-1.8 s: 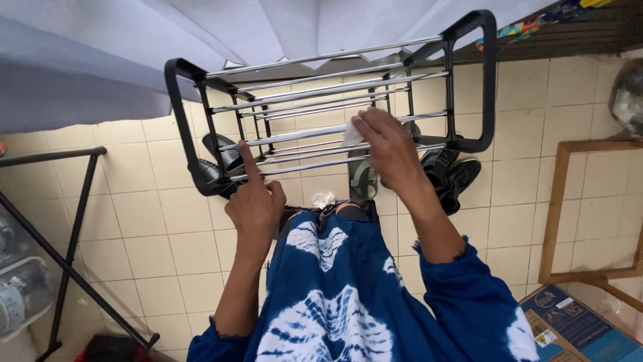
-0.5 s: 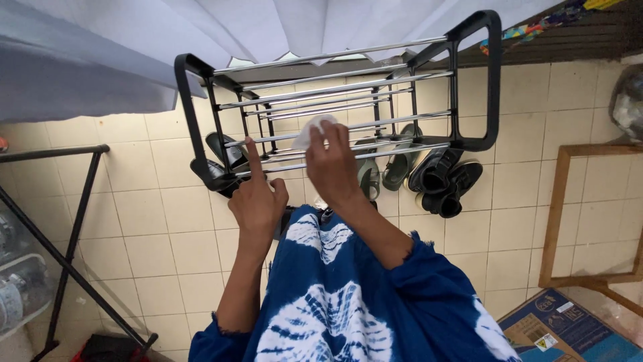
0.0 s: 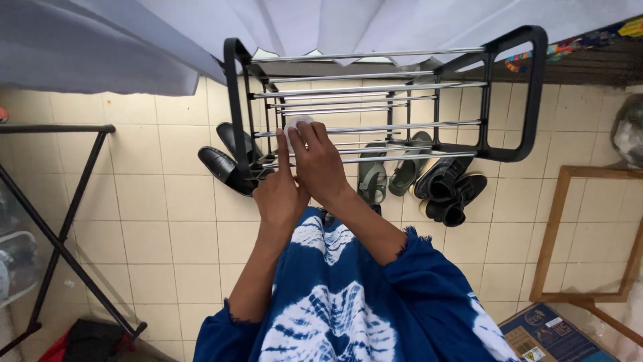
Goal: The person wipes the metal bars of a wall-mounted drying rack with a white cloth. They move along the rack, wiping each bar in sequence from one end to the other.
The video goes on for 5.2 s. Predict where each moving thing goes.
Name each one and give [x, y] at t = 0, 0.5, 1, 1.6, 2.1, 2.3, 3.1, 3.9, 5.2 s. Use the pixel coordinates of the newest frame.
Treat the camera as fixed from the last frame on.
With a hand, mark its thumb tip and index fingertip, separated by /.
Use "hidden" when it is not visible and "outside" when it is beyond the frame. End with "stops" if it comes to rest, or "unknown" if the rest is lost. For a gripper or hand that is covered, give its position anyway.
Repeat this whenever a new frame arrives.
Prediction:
white cloth: [296, 127] [317, 130] [400, 124] [456, 119] [457, 119] [456, 120] [356, 127] [294, 130] [456, 121]
right hand: [298, 142]/[288, 129] [330, 139]/[314, 128] [404, 135]/[398, 122] [454, 128]/[453, 117] [455, 127]/[455, 118] [457, 125]/[455, 117] [360, 135]/[359, 124] [302, 140]/[293, 130] [460, 123]/[458, 116]

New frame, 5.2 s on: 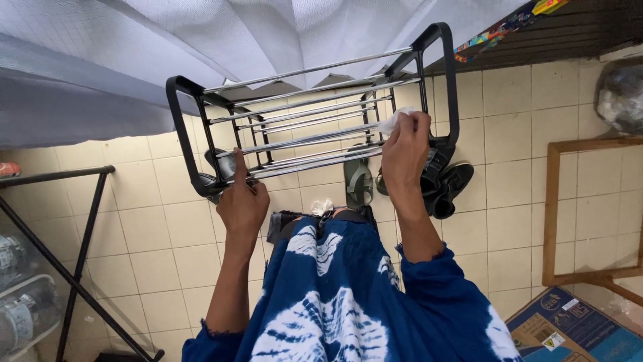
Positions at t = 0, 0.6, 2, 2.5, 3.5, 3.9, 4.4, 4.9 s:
white cloth: [398, 121] [331, 133] [394, 131] [399, 127] [283, 147] [253, 152] [283, 145] [358, 130]
right hand: [402, 122]/[399, 116] [334, 140]/[331, 130] [413, 152]/[401, 134] [414, 151]/[405, 141] [312, 144]/[286, 142] [282, 141]/[253, 149] [313, 132]/[285, 137] [390, 130]/[364, 120]

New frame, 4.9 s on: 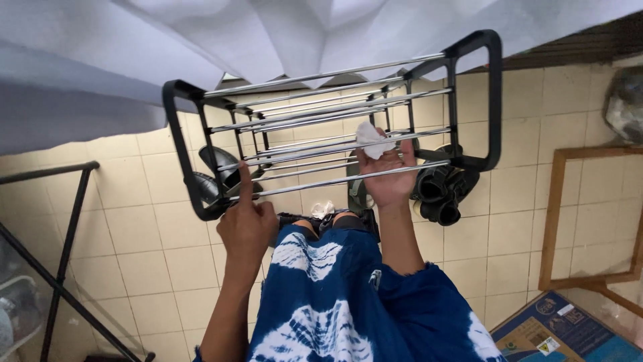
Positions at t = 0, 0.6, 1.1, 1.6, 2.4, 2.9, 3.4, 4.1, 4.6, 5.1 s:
white cloth: [373, 141] [370, 139] [266, 161] [282, 159] [371, 142] [408, 135] [333, 145] [361, 141] [269, 159] [360, 144]
right hand: [408, 142]/[381, 130] [390, 144]/[377, 133] [297, 149]/[273, 155] [308, 149]/[286, 152] [392, 146]/[379, 138] [415, 153]/[412, 134] [351, 151]/[341, 135] [375, 149]/[366, 132] [287, 159]/[271, 150] [374, 153]/[364, 138]

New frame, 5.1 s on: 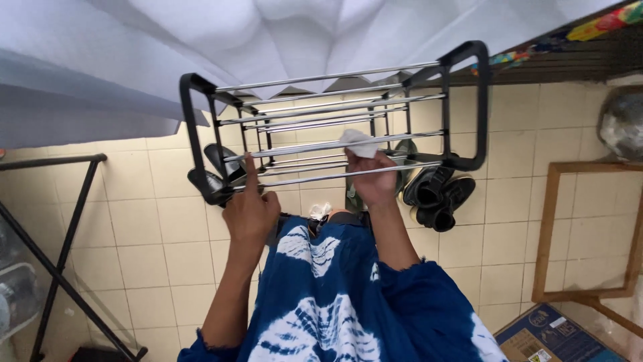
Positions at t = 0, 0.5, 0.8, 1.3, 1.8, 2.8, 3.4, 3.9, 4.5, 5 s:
white cloth: [359, 143] [377, 167] [363, 216] [272, 165] [279, 152] [396, 136] stops
left hand: [268, 197]/[248, 156] [264, 195]/[245, 154] [265, 192]/[246, 154] [265, 196]/[248, 156] [263, 197]/[250, 156] [265, 194]/[248, 155] [271, 188]/[251, 151] [293, 136]/[289, 112] [296, 137]/[293, 118] [297, 140]/[293, 118]
right hand: [372, 152]/[363, 138] [385, 174]/[382, 162] [371, 219]/[364, 208] [278, 168]/[269, 165] [286, 154]/[278, 153] [400, 141]/[394, 132] [402, 142]/[395, 133] stops

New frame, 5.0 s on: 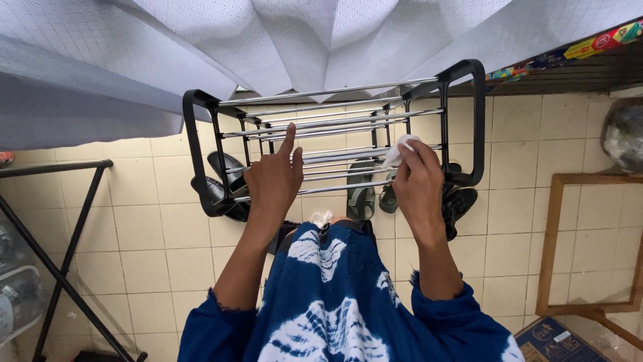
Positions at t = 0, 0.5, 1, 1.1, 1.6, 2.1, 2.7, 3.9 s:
white cloth: [399, 150] [374, 143] [301, 116] [306, 117] [389, 113] [421, 109] [421, 109] [367, 115]
left hand: [297, 153]/[293, 131] [298, 152]/[294, 130] [299, 154]/[293, 131] [299, 153]/[294, 130] [299, 154]/[294, 130] [298, 152]/[293, 129] [294, 151]/[290, 129] [260, 157]/[244, 133]
right hand: [405, 158]/[397, 147] [382, 152]/[374, 141] [307, 141]/[297, 124] [315, 136]/[304, 124] [396, 124]/[388, 115] [419, 116]/[421, 103] [420, 118]/[417, 107] [371, 127]/[365, 116]

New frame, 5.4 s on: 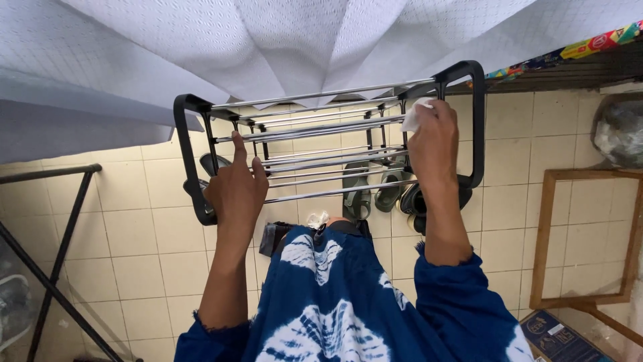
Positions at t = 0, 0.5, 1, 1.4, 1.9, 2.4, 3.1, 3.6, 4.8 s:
white cloth: [416, 114] [294, 133] [262, 140] [368, 117] [409, 112] [298, 130] [308, 129] [403, 118] [375, 160]
right hand: [423, 124]/[415, 111] [305, 137]/[303, 127] [277, 142]/[266, 135] [376, 132]/[367, 123] [409, 123]/[407, 116] [309, 143]/[300, 133] [320, 139]/[314, 126] [408, 125]/[405, 116] [373, 167]/[381, 156]

